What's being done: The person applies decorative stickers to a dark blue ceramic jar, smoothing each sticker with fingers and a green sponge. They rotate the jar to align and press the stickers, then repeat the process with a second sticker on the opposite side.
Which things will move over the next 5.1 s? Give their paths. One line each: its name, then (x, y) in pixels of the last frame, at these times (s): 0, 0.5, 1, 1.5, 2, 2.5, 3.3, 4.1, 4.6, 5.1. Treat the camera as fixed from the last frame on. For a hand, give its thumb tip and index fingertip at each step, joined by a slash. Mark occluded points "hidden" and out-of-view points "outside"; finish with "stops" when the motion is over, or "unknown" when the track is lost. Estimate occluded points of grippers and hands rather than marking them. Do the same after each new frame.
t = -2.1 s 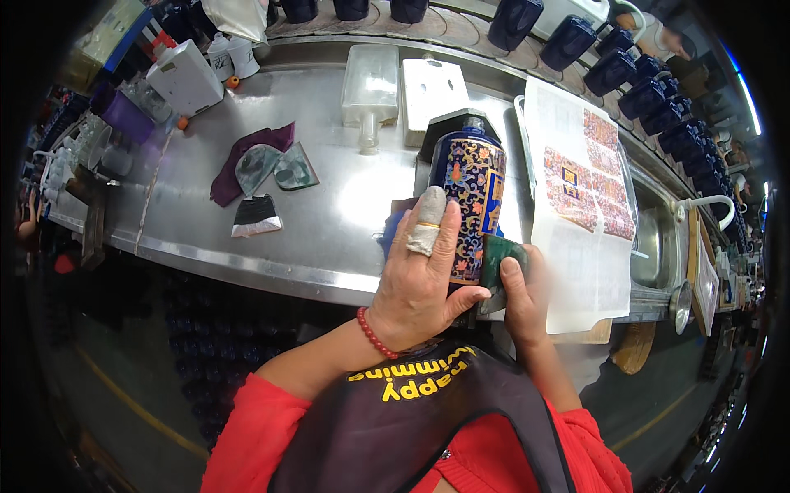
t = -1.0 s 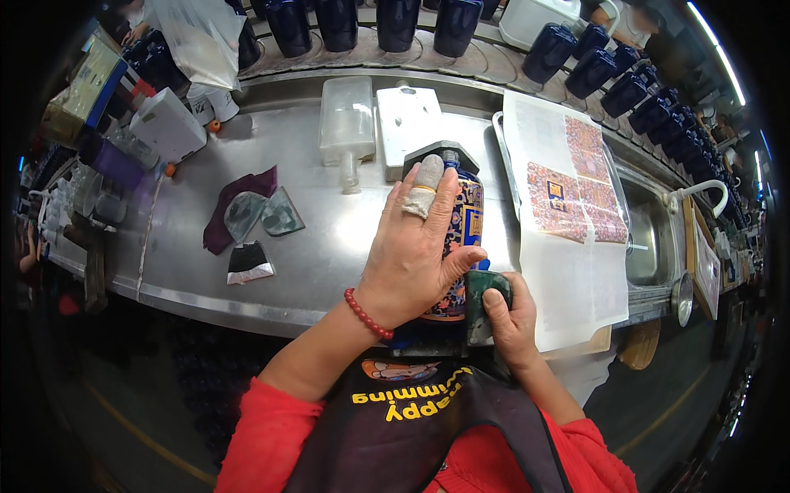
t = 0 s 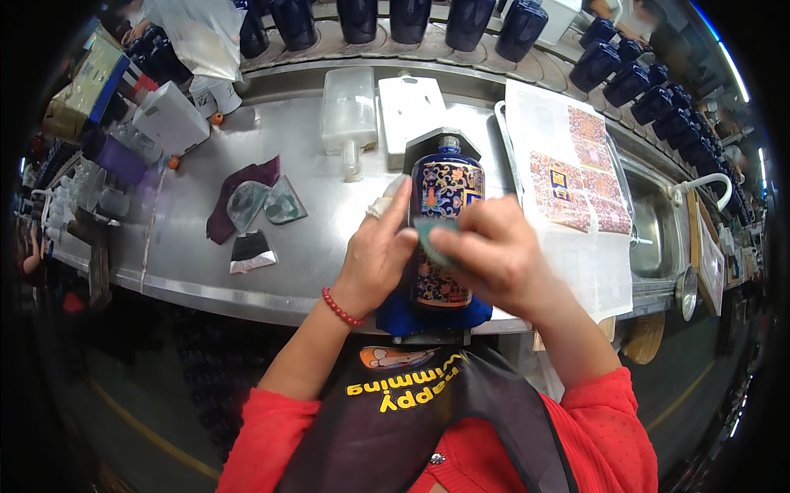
green sponge scraper: (438, 239) (496, 204) (463, 281) (506, 236) (444, 316) (500, 276) (455, 260) (479, 205) (467, 179) (500, 178)
left hand: (420, 240)/(404, 183) (433, 299)/(403, 222) (445, 299)/(409, 222) (450, 304)/(454, 245) (436, 306)/(401, 231) (449, 291)/(399, 214) (446, 318)/(405, 227) (447, 307)/(410, 230) stops
right hand: (457, 256)/(442, 239) (484, 220)/(487, 190) (458, 293)/(456, 273) (496, 241)/(505, 226) (459, 325)/(450, 312) (505, 269)/(502, 258) (460, 251)/(465, 205) (482, 185)/(480, 148) (471, 161)/(470, 136) (499, 182)/(499, 163)

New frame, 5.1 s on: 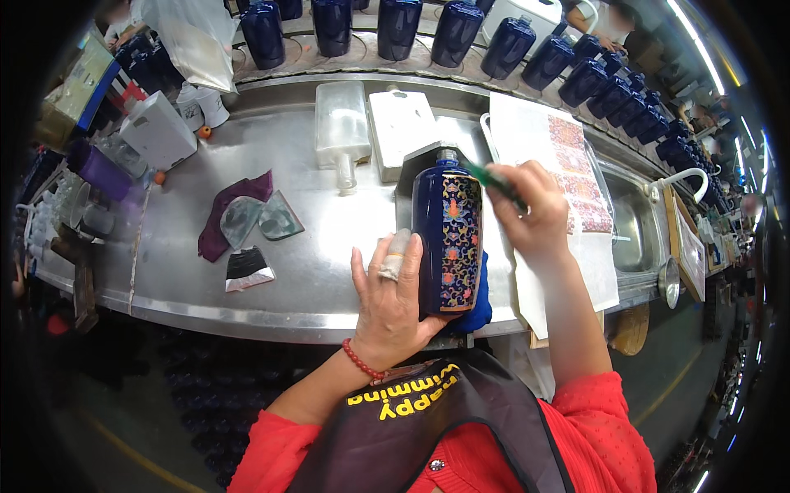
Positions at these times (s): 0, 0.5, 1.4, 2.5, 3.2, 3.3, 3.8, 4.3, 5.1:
dark blue ceramic jar: (447, 237) (450, 236) (443, 235) (445, 234) (439, 223) (438, 223) (435, 227) (437, 226) (427, 236)
green sponge scraper: (496, 187) (517, 222) (483, 199) (469, 259) (457, 173) (475, 275) (482, 251) (497, 184) hidden
left hand: (454, 316)/(415, 237) (446, 226)/(442, 174) (440, 317)/(408, 247) (442, 308)/(429, 246) (450, 318)/(463, 296) (449, 309)/(469, 289) (440, 309)/(456, 272) (448, 311)/(468, 275) (432, 312)/(387, 247)
right hand: (495, 191)/(495, 173) (516, 219)/(516, 204) (478, 201)/(475, 184) (471, 270)/(466, 250) (463, 194)/(475, 184) (466, 263)/(459, 248) (485, 256)/(488, 235) (486, 188)/(492, 170) (587, 155)/(582, 141)

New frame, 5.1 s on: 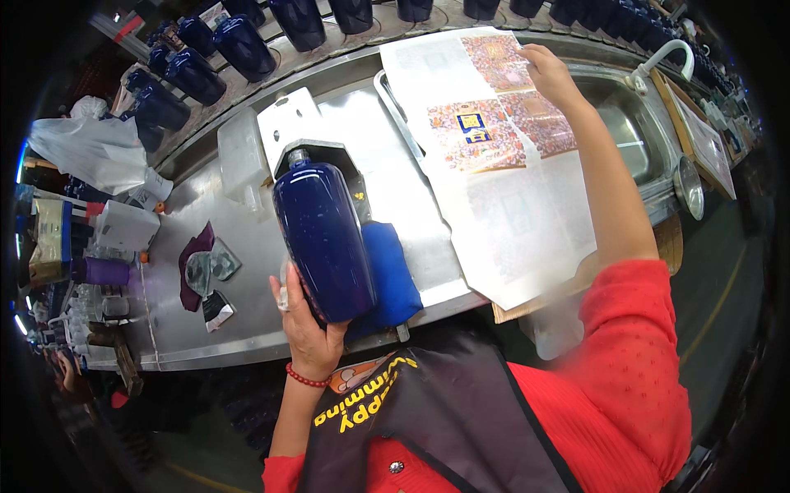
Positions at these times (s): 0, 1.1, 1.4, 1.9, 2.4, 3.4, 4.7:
dark blue ceramic jar: (323, 239) (319, 255) (318, 254) (319, 254) (311, 249) (329, 234) (337, 232)
floral decorative sticker with gold characters: (499, 63) (499, 63) (497, 59) (492, 42) (553, 30) (618, 108) (309, 260)
left hand: (352, 313)/(287, 265) (340, 326)/(285, 278) (342, 323)/(282, 279) (343, 324)/(282, 279) (339, 323)/(276, 273) (369, 306)/(319, 253) (286, 205)/(295, 208)
right hand: (529, 64)/(517, 50) (506, 38)/(504, 28) (501, 41)/(506, 32) (494, 20)/(497, 15) (584, 22)/(588, 21) (625, 75)/(628, 72) (342, 179)/(366, 174)

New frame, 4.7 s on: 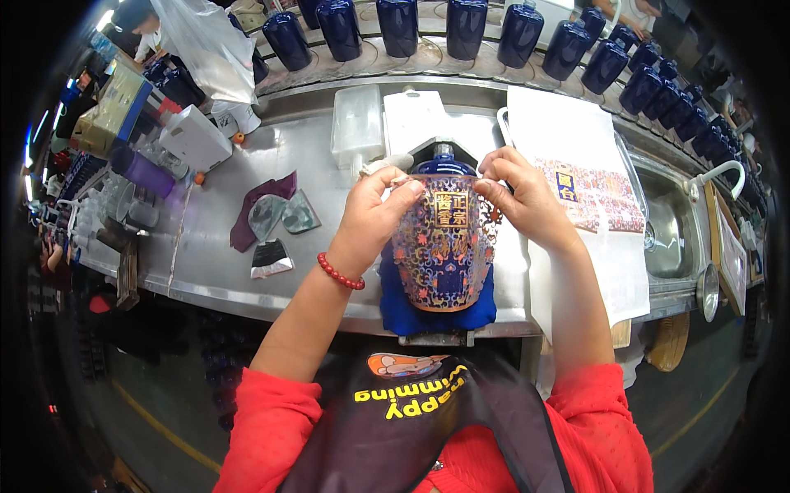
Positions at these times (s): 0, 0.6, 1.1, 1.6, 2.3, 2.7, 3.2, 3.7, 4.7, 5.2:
dark blue ceramic jar: (443, 232) (443, 232) (445, 229) (448, 228) (462, 232) stops
floral decorative sticker with gold characters: (444, 240) (445, 235) (446, 232) (454, 230) (471, 231) (470, 230) (470, 228) (466, 228) stops
left hand: (417, 186)/(420, 192) (408, 175)/(409, 174) (447, 281)/(432, 202) (445, 319)/(394, 218) (453, 317)/(409, 237) (468, 302)/(414, 225) (465, 306)/(460, 249) (458, 307)/(447, 245) (456, 315)/(407, 234) (461, 306)/(406, 232)
right hand: (475, 186)/(490, 190) (490, 165)/(491, 163) (466, 282)/(475, 209) (476, 283)/(491, 202) (469, 267)/(485, 192) (461, 274)/(473, 199) (465, 242)/(459, 184) (461, 243)/(454, 182) stops

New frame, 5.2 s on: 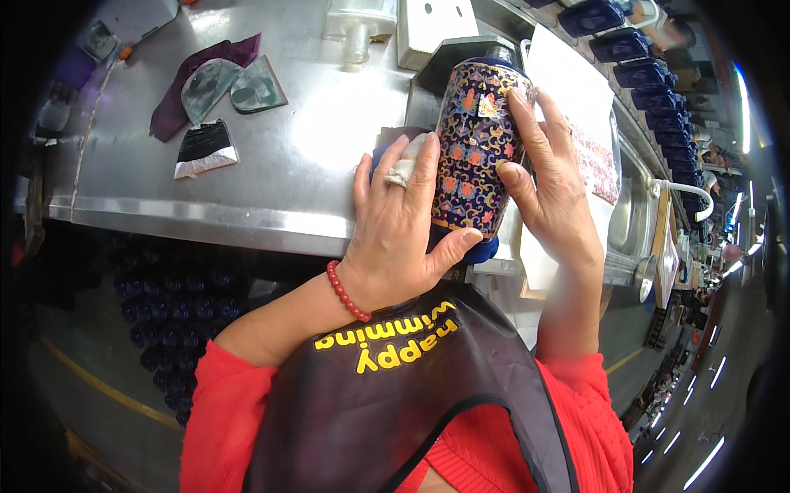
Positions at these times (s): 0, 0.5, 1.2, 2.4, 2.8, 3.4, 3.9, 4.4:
left hand: (476, 240)/(428, 134) (473, 241)/(433, 138) (480, 256)/(482, 186) (478, 260)/(482, 195) (466, 264)/(486, 218) (462, 266)/(482, 218) (460, 269)/(483, 216) (441, 261)/(445, 203)
right hand: (493, 167)/(510, 99) (493, 169)/(512, 100) (498, 152)/(500, 92) (500, 153)/(504, 88) (496, 155)/(502, 90) (496, 152)/(503, 88) (497, 151)/(504, 88) (485, 220)/(507, 142)

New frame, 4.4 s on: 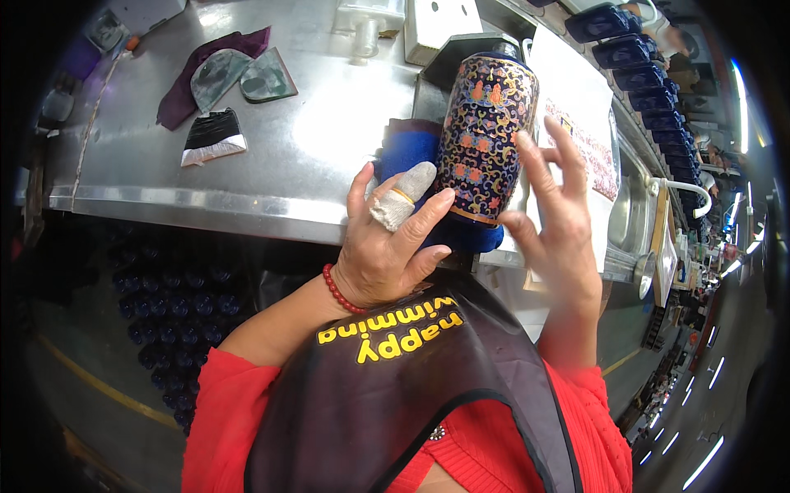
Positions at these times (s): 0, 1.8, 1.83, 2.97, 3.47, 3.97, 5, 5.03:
left hand: (449, 249)/(453, 191) (441, 257)/(448, 205) (440, 257)/(448, 206) (449, 262)/(444, 192) (451, 266)/(446, 183) (468, 247)/(452, 143) (509, 205)/(499, 102) (512, 200)/(500, 96)

